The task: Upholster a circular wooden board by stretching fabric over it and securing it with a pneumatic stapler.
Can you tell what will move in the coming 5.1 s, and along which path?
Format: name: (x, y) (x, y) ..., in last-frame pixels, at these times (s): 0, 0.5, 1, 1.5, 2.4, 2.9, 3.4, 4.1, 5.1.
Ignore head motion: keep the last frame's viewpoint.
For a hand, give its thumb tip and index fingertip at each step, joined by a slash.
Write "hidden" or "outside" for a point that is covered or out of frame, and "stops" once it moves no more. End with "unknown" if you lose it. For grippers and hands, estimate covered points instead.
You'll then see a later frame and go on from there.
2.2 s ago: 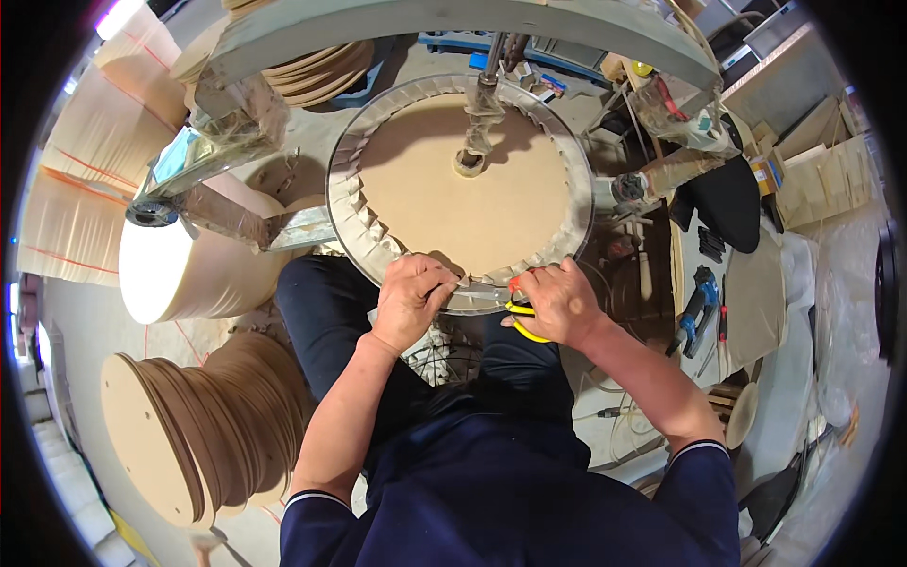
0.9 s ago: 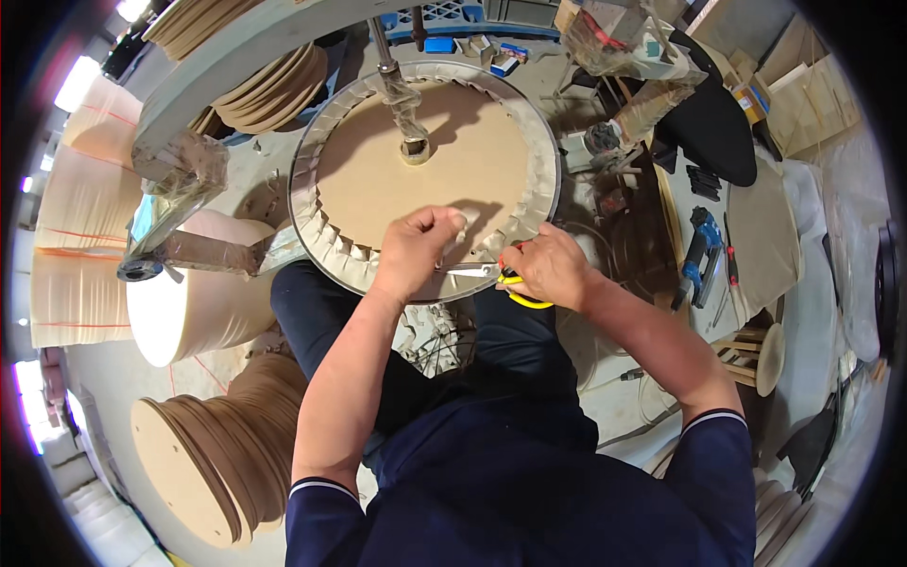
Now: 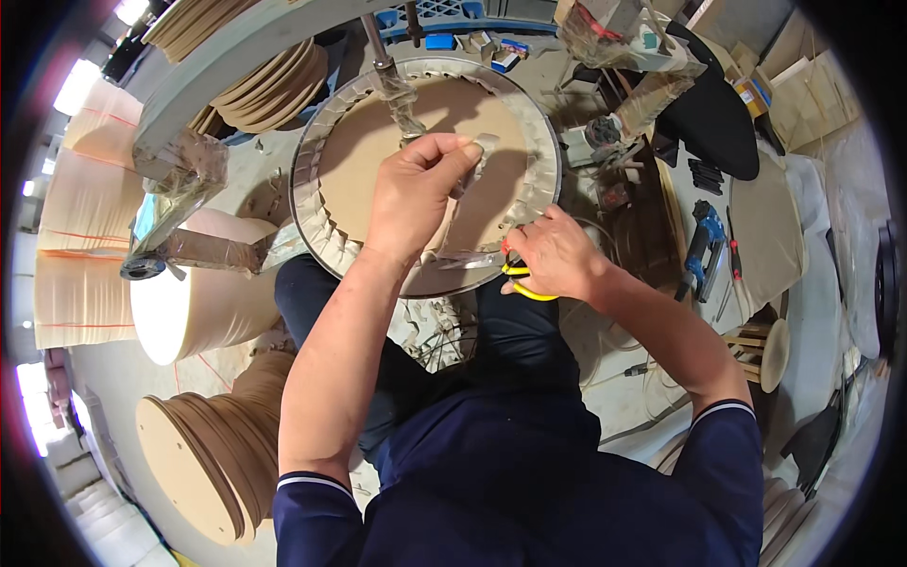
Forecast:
yellow and red handled scissors: (503, 261) (476, 266) (461, 272) (456, 272) (480, 268) (464, 272) (456, 272) (509, 292) (489, 268)
beige fabric strip: (456, 196) (445, 187) (408, 170) (381, 156) (441, 148) (387, 108) (398, 200) (403, 239) (434, 245)
left hand: (473, 150)/(474, 152) (459, 131)/(462, 125) (405, 58)/(412, 55) (327, 20)/(346, 10) outside unknown
right hand: (507, 282)/(523, 247) (482, 293)/(498, 253) (464, 300)/(486, 263) (457, 296)/(481, 265) (483, 300)/(500, 256) (465, 299)/(487, 267) (464, 295)/(479, 267) (513, 324)/(527, 284) (493, 294)/(509, 260)

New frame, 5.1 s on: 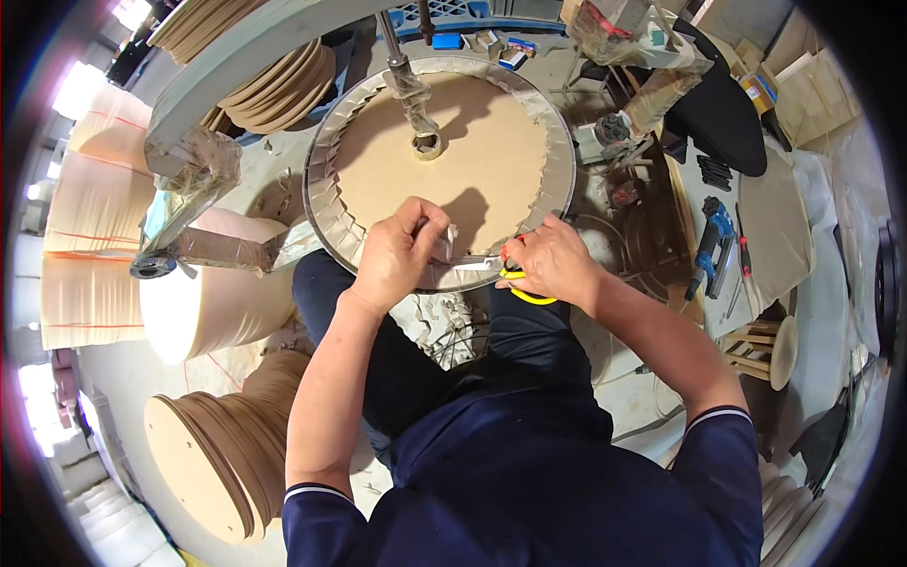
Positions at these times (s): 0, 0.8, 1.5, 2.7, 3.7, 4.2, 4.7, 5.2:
yellow and red handled scissors: (502, 265) (482, 266) (451, 271) (459, 270) (477, 270) (481, 271) (474, 270) (467, 270)
beige fabric strip: (448, 241) (426, 213) (382, 189) hidden hidden hidden hidden hidden
beige fabric strip: hidden hidden hidden (430, 244) (430, 244) (452, 243) (440, 224) (442, 231)
left hand: (440, 221)/(437, 224) (412, 177)/(411, 183) (356, 129)/(360, 137) (301, 374)/(296, 364) (401, 272)/(401, 258) (423, 251)/(421, 250) (410, 225)/(413, 230) (433, 229)/(435, 233)
right hand: (505, 291)/(521, 257) (484, 302)/(503, 263) (448, 303)/(473, 266) (457, 301)/(482, 260) (477, 297)/(500, 267) (484, 301)/(507, 264) (473, 294)/(501, 263) (468, 295)/(493, 258)

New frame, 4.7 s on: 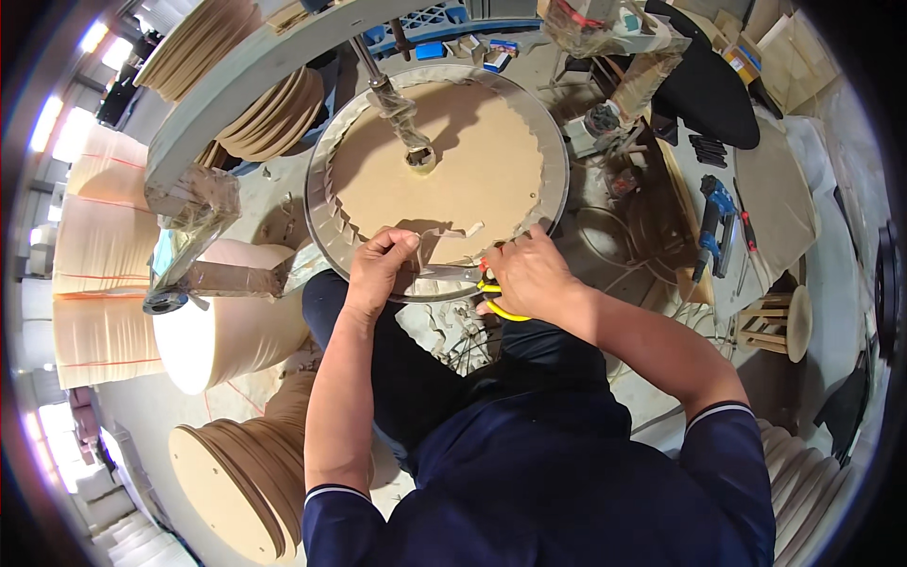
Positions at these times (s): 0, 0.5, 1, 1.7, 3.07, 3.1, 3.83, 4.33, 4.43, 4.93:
yellow and red handled scissors: (480, 276) (474, 276) (471, 278) (472, 276) (474, 276) (476, 275) (486, 267) (474, 273) (468, 275) (454, 278)
beige fabric strip: (442, 234) (444, 241) (433, 227) (407, 194) (430, 142) (427, 142) (415, 127) (428, 105) (427, 105) (330, 105)
left hand: (413, 239)/(417, 243) (435, 240)/(438, 244) (440, 205)/(442, 209) (389, 144)/(399, 143) (412, 27)/(424, 27) (404, 23)/(418, 23) outside unknown
right hand: (482, 300)/(506, 266) (478, 301)/(498, 262) (476, 302)/(494, 269) (469, 303)/(493, 263) (477, 298)/(499, 266) (477, 298)/(500, 268) (483, 299)/(508, 257) (481, 293)/(498, 258) (476, 294)/(492, 261) (463, 295)/(480, 273)

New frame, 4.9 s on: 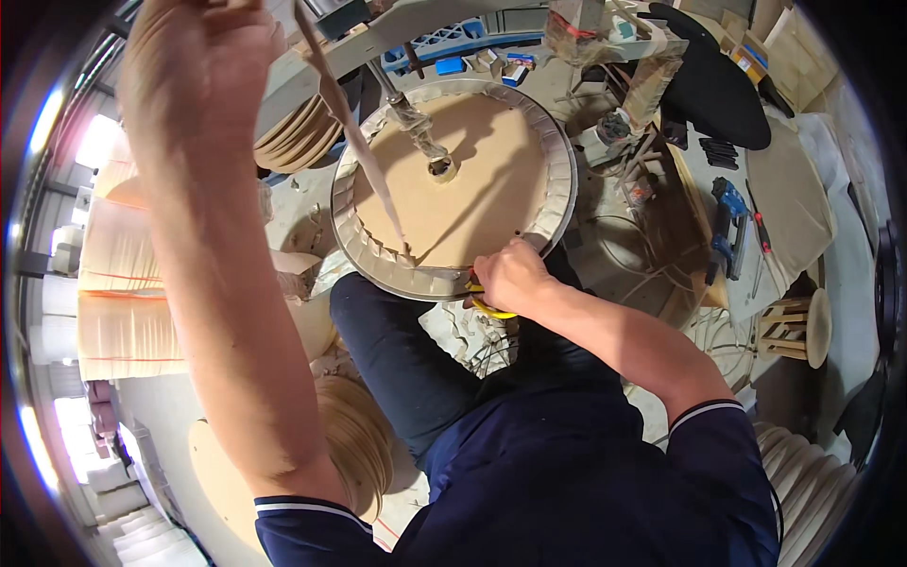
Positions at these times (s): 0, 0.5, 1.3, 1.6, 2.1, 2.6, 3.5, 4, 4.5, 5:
yellow and red handled scissors: (471, 282) (511, 270) (517, 266) (519, 265) (503, 276) (486, 277) (460, 285) (503, 275) (518, 270) (516, 271)
beige fabric strip: (347, 120) (348, 260) (374, 257) (440, 248) (417, 245) (395, 233) (351, 233) (375, 212) (384, 180) (347, 157)
right hand: (478, 298)/(495, 277) (515, 292)/(532, 260) (522, 293)/(542, 255) (523, 295)/(542, 257) (506, 300)/(525, 263) (488, 298)/(503, 263) (463, 307)/(483, 276) (504, 299)/(520, 262) (524, 288)/(538, 252) (521, 294)/(536, 260)

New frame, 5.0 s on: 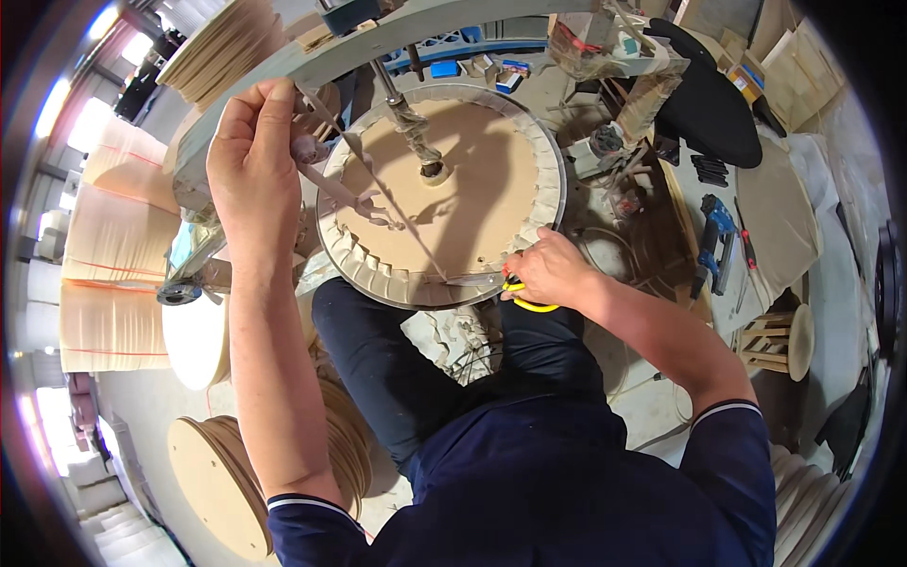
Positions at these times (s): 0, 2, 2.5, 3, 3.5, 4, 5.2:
yellow and red handled scissors: (505, 279) (471, 286) (495, 288) (484, 290) (482, 297) (482, 292) (447, 294)
beige fabric strip: (347, 156) (200, 261) (348, 310) (376, 291) (347, 319) (349, 316) (342, 262)
left hand: (279, 84)/(296, 86) (78, 266)/(74, 255) (425, 278)/(415, 259) (393, 273)/(394, 270) (436, 307)/(418, 297) (413, 286)/(407, 285) (325, 232)/(325, 237)
right hand: (509, 303)/(525, 269) (466, 310)/(485, 279) (496, 310)/(516, 279) (487, 315)/(506, 279) (488, 311)/(505, 278) (486, 314)/(502, 281) (443, 321)/(470, 291)

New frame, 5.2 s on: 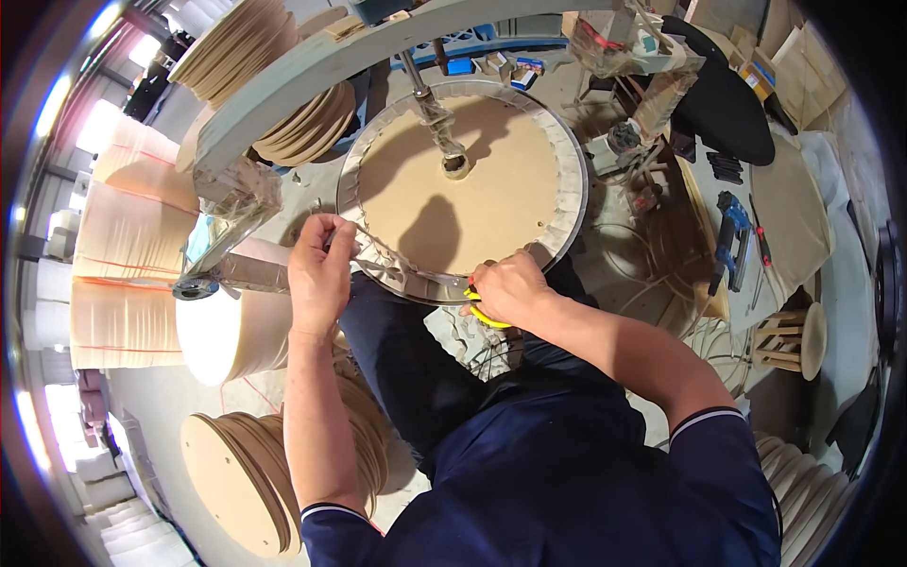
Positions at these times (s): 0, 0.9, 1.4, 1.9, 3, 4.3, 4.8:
yellow and red handled scissors: (469, 289) (435, 278) (510, 281) (658, 235) (747, 296) (752, 294) hidden
beige fabric strip: (366, 255) (337, 236) (299, 312) hidden hidden hidden hidden
round black fabric sheet: (727, 108) (727, 108) (727, 108) (727, 108) (727, 108) (707, 81) (714, 84)
left hand: (348, 225)/(349, 230) (298, 195)/(301, 199) (247, 319)/(251, 320) (328, 378)/(316, 365) (415, 265)/(401, 244) (394, 244)/(373, 232) (394, 252)/(373, 241)
right hand: (465, 316)/(492, 286) (432, 297)/(463, 283) (499, 304)/(530, 282) (636, 232)/(648, 245) (740, 306)/(744, 311) (682, 118)/(692, 112) (742, 107)/(742, 113)

